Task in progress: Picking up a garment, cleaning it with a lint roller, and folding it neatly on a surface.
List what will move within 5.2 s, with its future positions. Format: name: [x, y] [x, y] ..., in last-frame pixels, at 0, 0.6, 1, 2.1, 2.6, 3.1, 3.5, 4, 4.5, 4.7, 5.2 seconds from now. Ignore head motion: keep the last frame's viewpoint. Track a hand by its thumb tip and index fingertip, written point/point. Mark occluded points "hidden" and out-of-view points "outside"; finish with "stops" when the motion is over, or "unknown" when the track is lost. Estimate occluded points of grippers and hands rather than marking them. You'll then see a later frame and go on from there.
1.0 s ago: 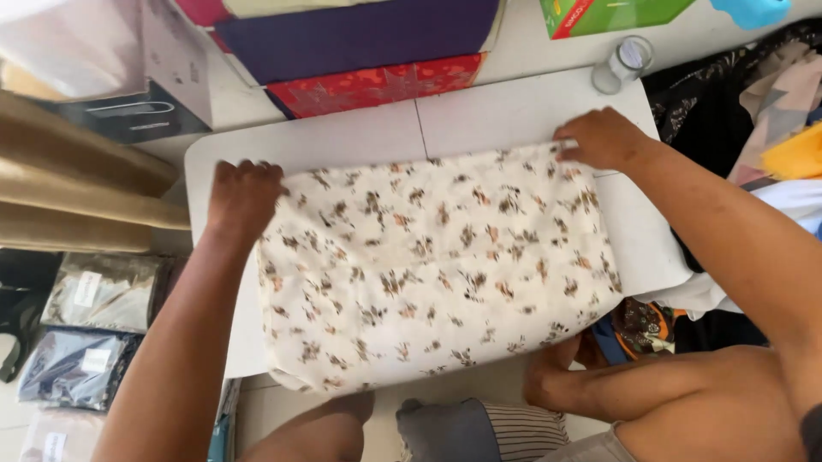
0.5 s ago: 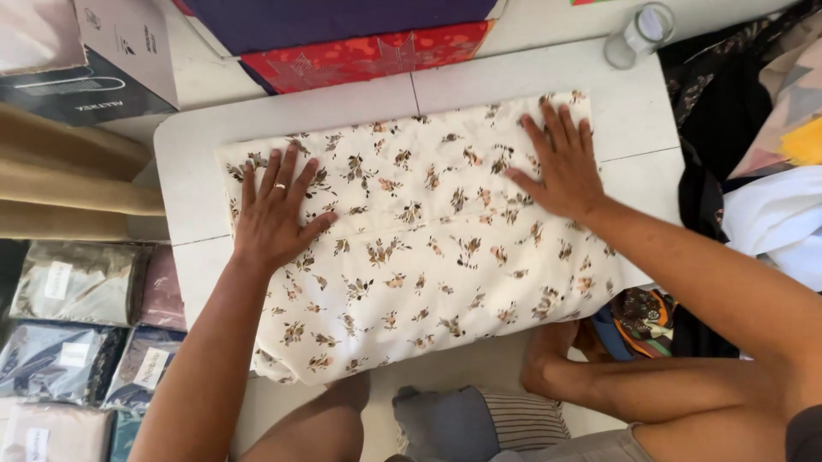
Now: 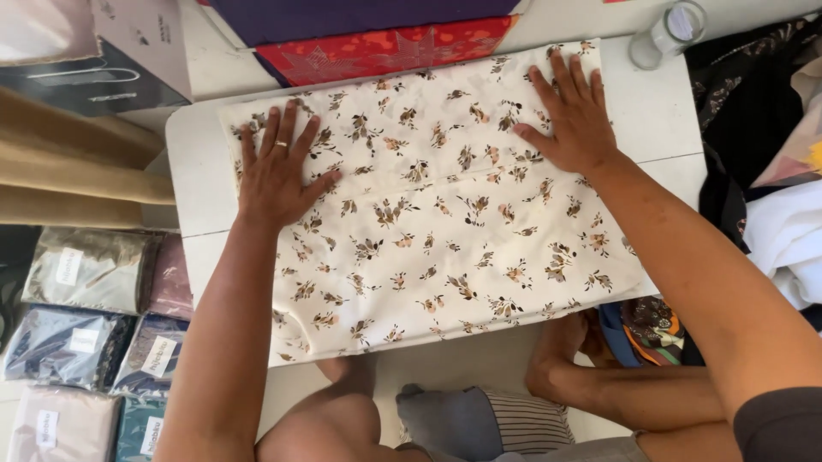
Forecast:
cream floral-print cloth: [430, 199] [449, 223] [447, 228] [438, 223] [438, 223] [455, 209] [470, 219] [505, 229] [487, 228] [485, 227] [478, 223]
left hand: [339, 171]/[315, 115] [304, 346]/[285, 329] [295, 370]/[280, 359] [303, 345]/[300, 325] [347, 351]/[320, 279] [549, 287]/[540, 268] [628, 276]/[618, 267] [667, 266]/[648, 265] [667, 276]/[649, 270] [667, 294]/[662, 287] [624, 290]/[618, 285]
right hand: [517, 126]/[532, 66] [438, 270]/[426, 235] [352, 323]/[345, 285] [408, 308]/[405, 257] [608, 274]/[610, 223] [631, 288]/[643, 274] [657, 283]/[659, 271] [651, 297]/[684, 281] [653, 286]/[666, 268] [655, 277]/[660, 270] [664, 287]/[677, 274]

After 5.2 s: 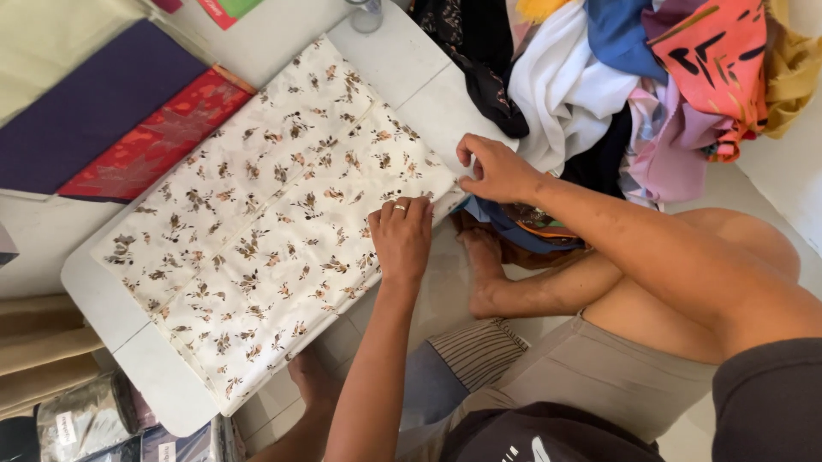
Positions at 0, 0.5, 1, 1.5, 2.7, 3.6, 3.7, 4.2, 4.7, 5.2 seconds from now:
cream floral-print cloth: [277, 221] [273, 225] [271, 226] [270, 227] [271, 232] [240, 239] stops
left hand: [429, 204]/[423, 202] [416, 190]/[410, 192] [426, 195]/[418, 196] [428, 215]/[420, 211] [422, 235]/[422, 231] [224, 260]/[186, 246] [227, 266]/[185, 251] [237, 273]/[192, 255] [196, 242]/[167, 231] [196, 233]/[151, 222]
right hand: [461, 183]/[462, 168] [455, 186]/[461, 185] [453, 192]/[457, 186] [460, 194]/[469, 186] [468, 197]/[477, 185] [337, 165]/[322, 125] [339, 167]/[326, 124] [351, 173]/[339, 128] [314, 115]/[303, 72] [312, 132]/[300, 84]

